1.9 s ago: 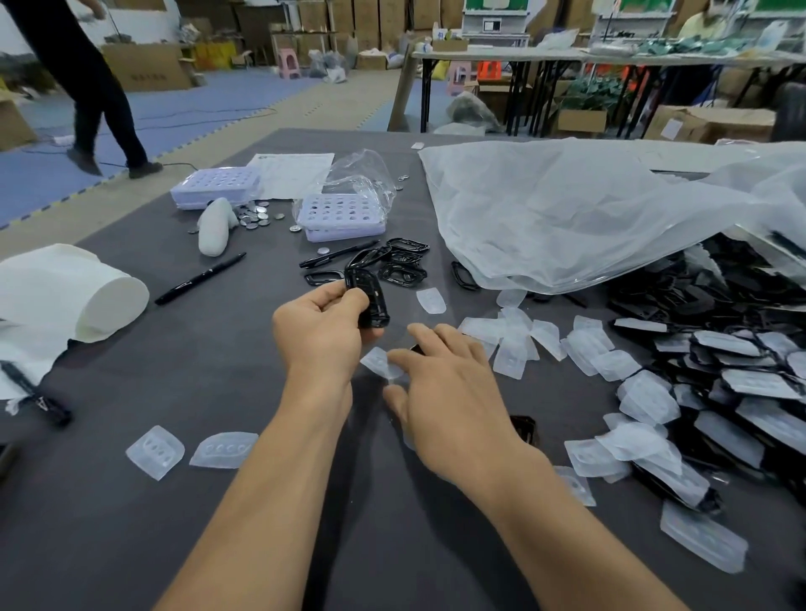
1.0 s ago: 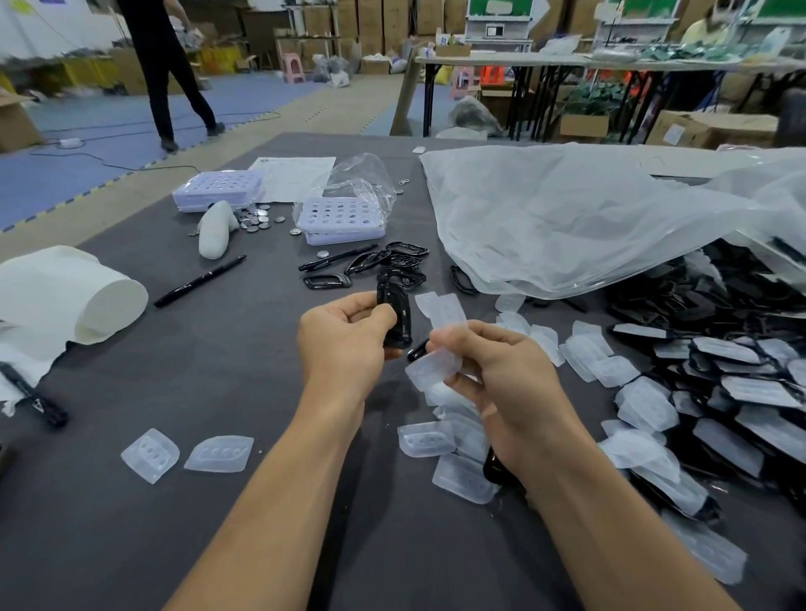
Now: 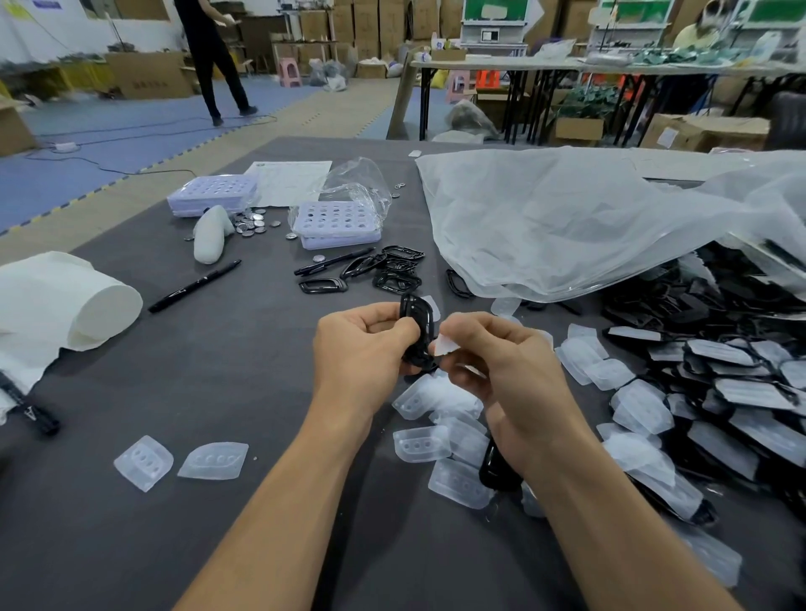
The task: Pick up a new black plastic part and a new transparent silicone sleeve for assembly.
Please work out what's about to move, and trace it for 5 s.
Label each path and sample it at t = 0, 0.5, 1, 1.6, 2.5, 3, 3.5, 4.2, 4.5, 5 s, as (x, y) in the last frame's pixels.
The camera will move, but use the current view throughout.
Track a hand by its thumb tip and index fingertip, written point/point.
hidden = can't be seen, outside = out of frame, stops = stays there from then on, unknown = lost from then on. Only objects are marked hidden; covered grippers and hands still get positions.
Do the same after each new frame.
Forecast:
black plastic key shell: (417, 329) (429, 337) (452, 337) (466, 342) (460, 357) (463, 349) (461, 351) (463, 338) (460, 346) (462, 353)
translucent silicone sleeve: (445, 343) (444, 337) (455, 335) (462, 339) (459, 356) (460, 348) (459, 351) (460, 337) (458, 345) (460, 352)
left hand: (412, 328)/(424, 316) (438, 333)/(443, 319) (462, 334)/(469, 327) (455, 324)/(477, 334) (454, 341)/(468, 346) (450, 357)/(460, 329) (441, 340)/(445, 334) (435, 327)/(440, 321) (449, 349)/(460, 336) (446, 335)/(459, 341)
right hand: (438, 319)/(438, 333) (442, 327)/(452, 338) (449, 323)/(463, 330) (456, 328)/(469, 335) (449, 345)/(465, 345) (466, 352)/(467, 348) (460, 350)/(457, 347) (465, 353)/(459, 332) (479, 367)/(457, 339) (475, 342)/(455, 345)

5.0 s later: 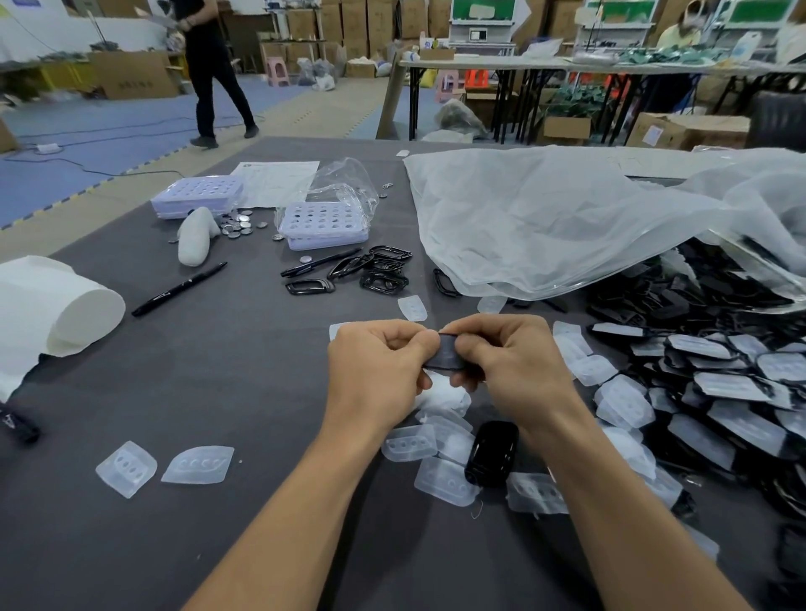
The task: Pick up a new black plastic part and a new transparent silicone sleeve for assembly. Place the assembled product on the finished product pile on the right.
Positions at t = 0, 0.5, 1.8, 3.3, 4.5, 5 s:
black plastic key shell: (447, 352) (446, 350) hidden (589, 344) stops
translucent silicone sleeve: (445, 352) (443, 350) hidden (589, 343) stops
glossy black plastic frame: (309, 286) (309, 286) (309, 286) (325, 292) (413, 342) (425, 340)
flat black plastic insert: hidden hidden hidden (434, 342) (451, 338) (446, 332)
left hand: (431, 334)/(444, 340) (418, 336)/(429, 360) (441, 369)/(464, 359) (319, 300)/(319, 284) (411, 350)/(407, 319) (429, 353)/(430, 327)
right hand: (461, 341)/(440, 344) (463, 367)/(439, 341) (608, 337)/(589, 317) (450, 336)/(445, 334) (466, 342)/(462, 336) (456, 336)/(455, 328)

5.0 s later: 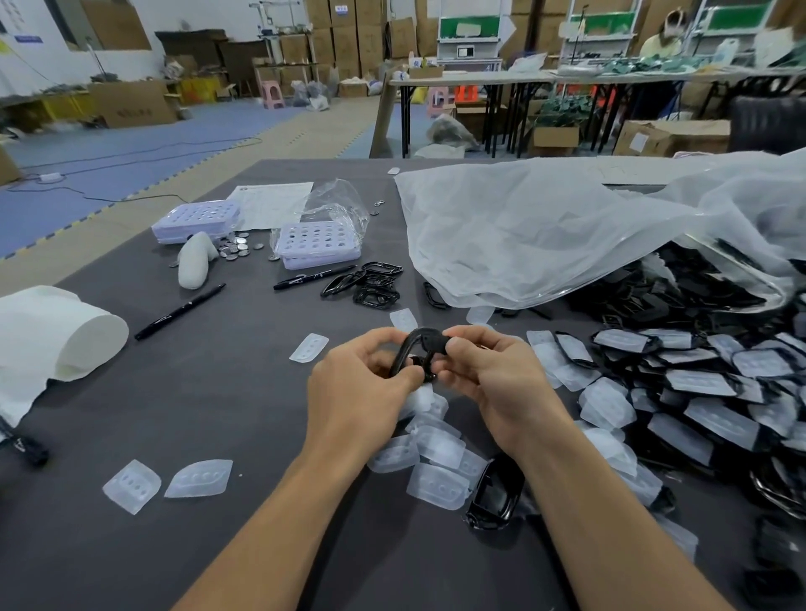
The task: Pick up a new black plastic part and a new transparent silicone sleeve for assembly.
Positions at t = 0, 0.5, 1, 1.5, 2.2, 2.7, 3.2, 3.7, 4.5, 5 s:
glossy black plastic frame: (412, 352) (404, 334) (396, 334) (411, 350) (424, 342) (423, 346) (409, 353) (411, 344) (340, 340) (384, 355)
flat black plastic insert: (435, 343) (429, 344) (420, 355) (418, 345) (430, 344) (428, 348) (414, 353) (417, 345) (347, 339) (391, 355)
translucent silicone sleeve: hidden hidden hidden hidden hidden hidden hidden hidden (386, 406) (417, 355)
left hand: (419, 364)/(419, 339) (402, 340)/(398, 328) (399, 336)/(400, 335) (413, 344)/(421, 334) (407, 353)/(408, 327) (416, 361)/(409, 329) (405, 366)/(402, 333) (415, 348)/(423, 347) (345, 326)/(358, 328) (393, 345)/(407, 354)
right hand: (445, 346)/(443, 339) (436, 344)/(435, 338) (428, 357)/(421, 347) (424, 355)/(416, 341) (428, 350)/(428, 345) (428, 353)/(430, 353) (436, 365)/(417, 323) (408, 365)/(395, 361) (363, 417)/(365, 403) (429, 331)/(429, 359)

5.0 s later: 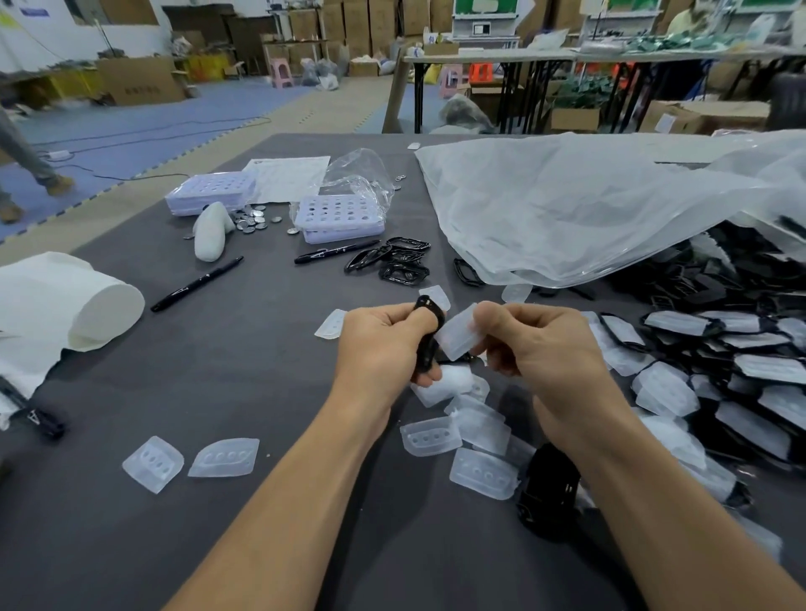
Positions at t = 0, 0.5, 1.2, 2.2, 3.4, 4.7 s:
glossy black plastic frame: (427, 330) (437, 323) (470, 345) (468, 342) (459, 333) (468, 329)
flat black plastic insert: (427, 333) (437, 324) (470, 347) (468, 342) (459, 333) (468, 329)
translucent silicone sleeve: (458, 333) (480, 329) (472, 343) (465, 332) (458, 332) (464, 327)
left hand: (429, 322)/(445, 332) (417, 300)/(457, 321) (456, 318)/(491, 337) (474, 352)/(490, 341) (445, 336)/(459, 320) (450, 333)/(463, 323)
right hand: (472, 306)/(472, 337) (486, 314)/(491, 320) (476, 313)/(480, 326) (479, 311)/(494, 325) (469, 332)/(457, 321) (482, 334)/(469, 310)

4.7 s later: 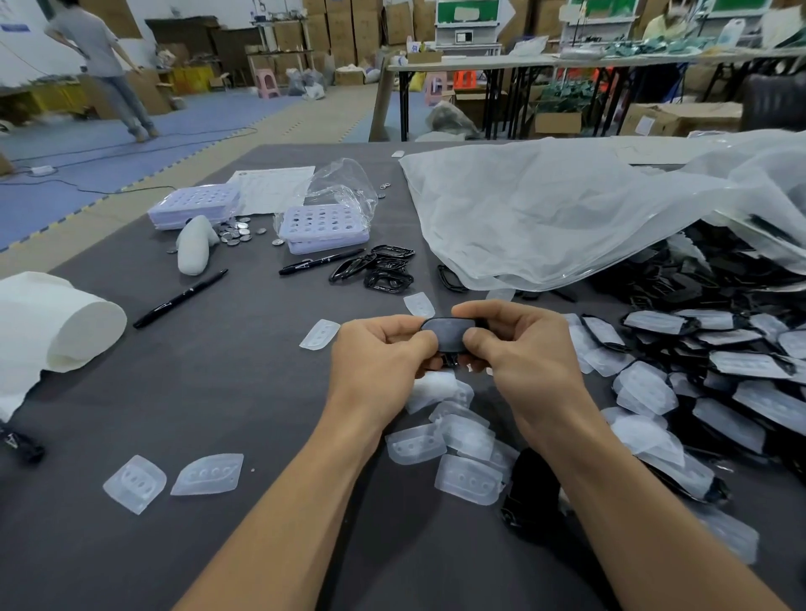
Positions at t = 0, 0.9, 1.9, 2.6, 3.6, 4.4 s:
translucent silicone sleeve: (447, 334) (446, 341) (455, 335) (450, 350) stops
left hand: (433, 340)/(446, 330) (422, 365)/(453, 328) (433, 356)/(454, 343) (442, 332)/(454, 337) (434, 354)/(446, 335) (431, 334)/(448, 333)
right hand: (466, 340)/(451, 317) (455, 335)/(449, 336) (462, 330)/(454, 327) (455, 339)/(440, 334) (467, 357)/(445, 329) (467, 340)/(446, 330)

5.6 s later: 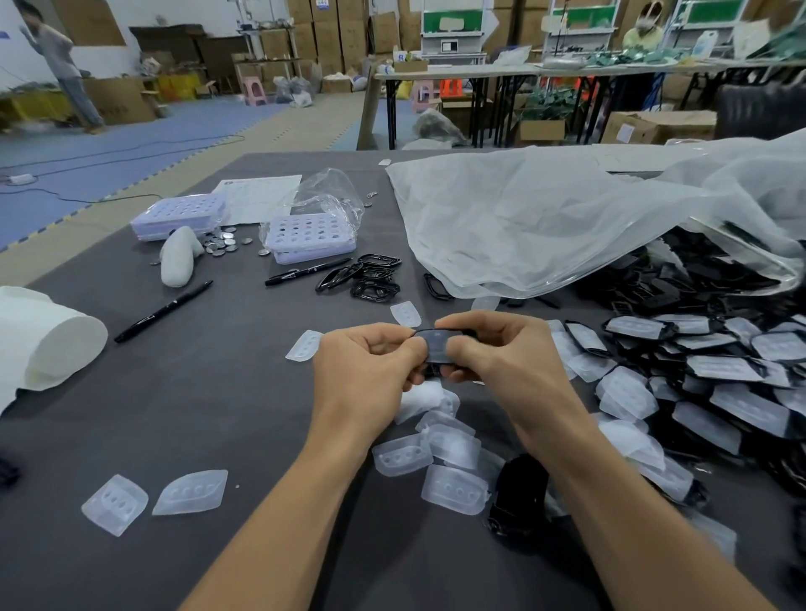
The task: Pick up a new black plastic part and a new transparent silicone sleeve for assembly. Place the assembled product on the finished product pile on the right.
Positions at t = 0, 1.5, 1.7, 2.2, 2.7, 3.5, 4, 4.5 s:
large white plastic bag: (562, 218) (562, 218) (567, 217) (574, 196) (573, 206) stops
left hand: (421, 341)/(421, 337) (452, 383)/(455, 381) (454, 372)/(439, 373) (451, 367)/(449, 385) (457, 372)/(453, 376) (404, 361)/(417, 338) (442, 364)/(451, 324) (434, 375)/(455, 339)
right hand: (452, 351)/(434, 328) (647, 308)/(619, 299) (595, 296)/(585, 307) (517, 247)/(498, 251) (494, 294)/(479, 286) (508, 367)/(483, 319) (506, 330)/(491, 310) (457, 358)/(467, 349)

